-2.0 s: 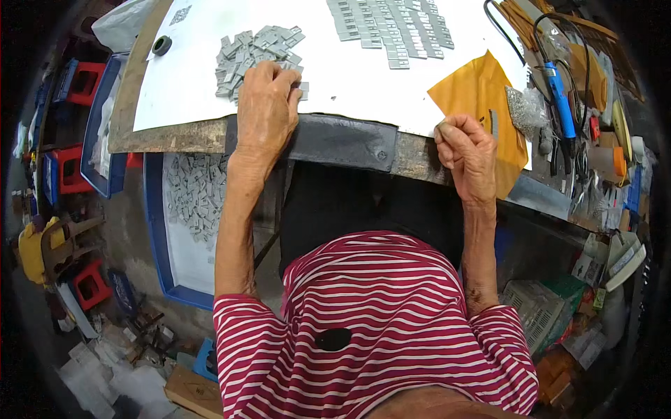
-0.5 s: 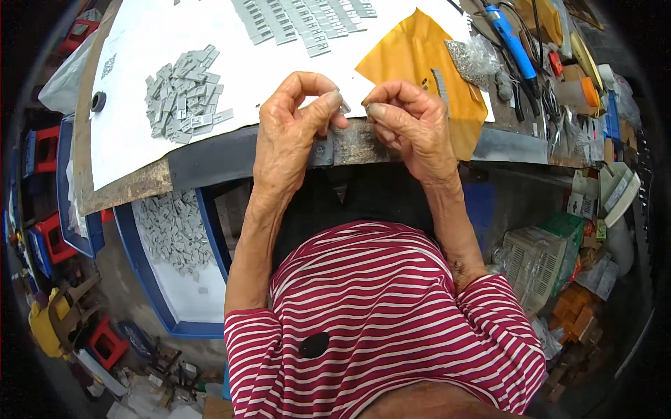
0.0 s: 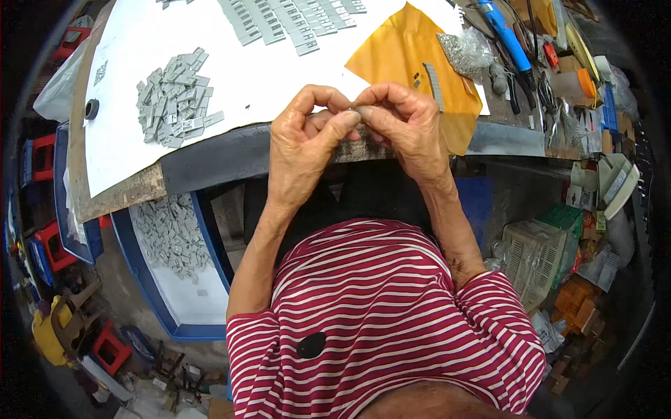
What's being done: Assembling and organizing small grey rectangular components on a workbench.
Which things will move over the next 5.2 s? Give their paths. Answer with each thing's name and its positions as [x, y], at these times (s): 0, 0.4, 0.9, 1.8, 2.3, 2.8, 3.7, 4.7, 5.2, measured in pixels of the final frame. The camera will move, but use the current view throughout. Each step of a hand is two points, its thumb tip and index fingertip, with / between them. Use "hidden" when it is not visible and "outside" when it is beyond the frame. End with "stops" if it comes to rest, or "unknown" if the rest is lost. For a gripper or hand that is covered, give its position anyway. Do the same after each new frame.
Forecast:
grey rectangular plate: [351, 108] [343, 113] [344, 118] [347, 118] [335, 110] [269, 56] [278, 45] stops
left hand: [352, 115]/[348, 106] [334, 110]/[333, 99] [335, 111]/[335, 106] [337, 110]/[339, 105] [329, 118]/[329, 104] [267, 59]/[259, 57] [278, 47]/[268, 48] [243, 103]/[239, 96] [254, 109]/[253, 99]
right hand: [364, 109]/[356, 106] [363, 111]/[356, 105] [356, 119]/[353, 112] [356, 116]/[351, 114] [351, 100]/[340, 101] [364, 100]/[350, 98] [408, 116]/[394, 113] [420, 73]/[425, 71] [410, 72]/[403, 73]

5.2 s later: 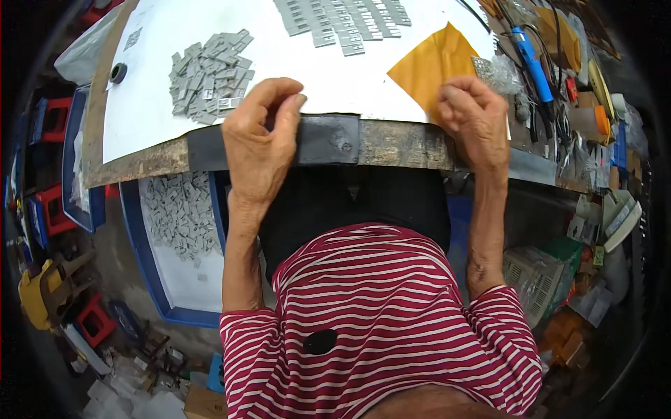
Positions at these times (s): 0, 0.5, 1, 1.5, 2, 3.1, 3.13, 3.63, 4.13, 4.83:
grey rectangular plate: [252, 101] [252, 101] [252, 101] [252, 101] [252, 101] hidden hidden [350, 97] [370, 109] [369, 111]
tiny metal clip: hidden [385, 105] [377, 104] [370, 106] hidden hidden hidden [377, 110] stops
left hand: [300, 99]/[300, 88] [376, 113]/[376, 96] [368, 111]/[372, 102] [355, 111]/[361, 103] [355, 119]/[359, 110] [262, 96]/[260, 90] [264, 92]/[262, 83] [339, 95]/[336, 87] [363, 109]/[363, 95] [363, 112]/[363, 99]
right hand: [449, 90]/[442, 89] [401, 100]/[385, 105] [394, 100]/[379, 106] [382, 100]/[370, 103] [373, 108]/[371, 111] [378, 117]/[378, 121] [378, 117]/[379, 121] [387, 110]/[381, 114] stops

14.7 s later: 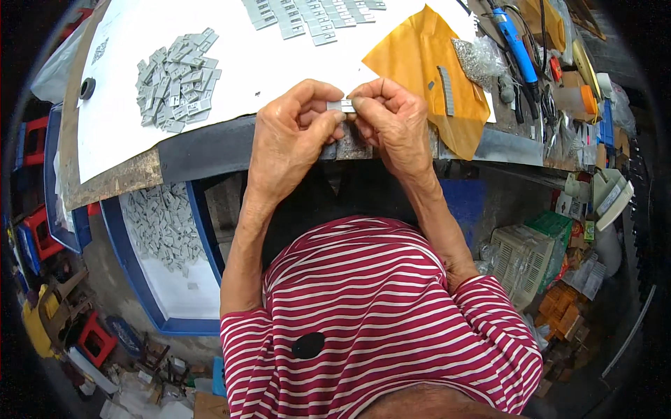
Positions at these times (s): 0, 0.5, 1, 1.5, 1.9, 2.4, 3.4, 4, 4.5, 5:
grey rectangular plate: [342, 106] [320, 93] [267, 43] [266, 40] [271, 31] stops
grey rectangular plate: hidden hidden hidden hidden hidden hidden hidden [287, 67] [310, 80] [312, 73]
tiny metal clip: [348, 106] [328, 93] [272, 42] [272, 39] hidden hidden hidden hidden hidden hidden
left hand: [338, 111]/[338, 103] [317, 102]/[314, 88] [267, 48]/[258, 39] [264, 44]/[256, 36] [268, 34]/[262, 31] [205, 62]/[206, 56] [210, 63]/[208, 56] [280, 66]/[282, 59] [308, 80]/[310, 66] [307, 74]/[306, 69]
right hand: [356, 100]/[351, 102] [347, 84]/[333, 87] [360, 96]/[346, 96] [363, 109]/[350, 107] [364, 110]/[353, 106] [360, 113]/[349, 108] [453, 83]/[450, 78] [438, 89]/[441, 85] [439, 88]/[443, 84] [443, 90]/[449, 89]

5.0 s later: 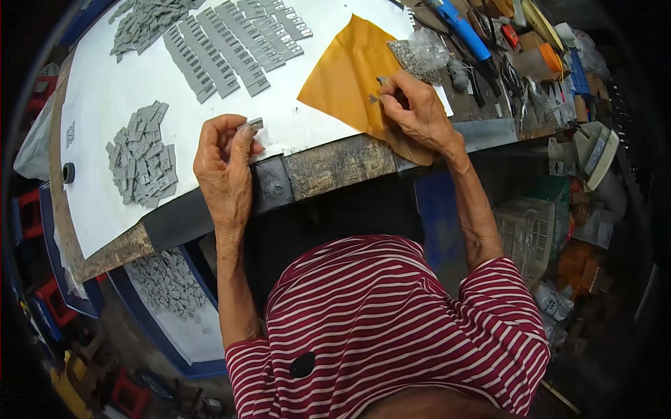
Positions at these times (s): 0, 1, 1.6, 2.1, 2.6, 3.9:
grey rectangular plate: [252, 126] [256, 126] [257, 127] [253, 124] [267, 125] [271, 126]
tiny metal clip: [373, 98] hidden [380, 93] [399, 91] [313, 106] [293, 106]
left hand: [246, 128]/[245, 124] [252, 128]/[249, 124] [253, 130]/[249, 124] [247, 128]/[245, 121] [262, 129]/[261, 117] [272, 132]/[269, 118]
right hand: [387, 99]/[393, 96] [383, 96]/[389, 92] [393, 91]/[389, 89] [405, 92]/[399, 89] [320, 107]/[313, 100] [299, 100]/[292, 106]

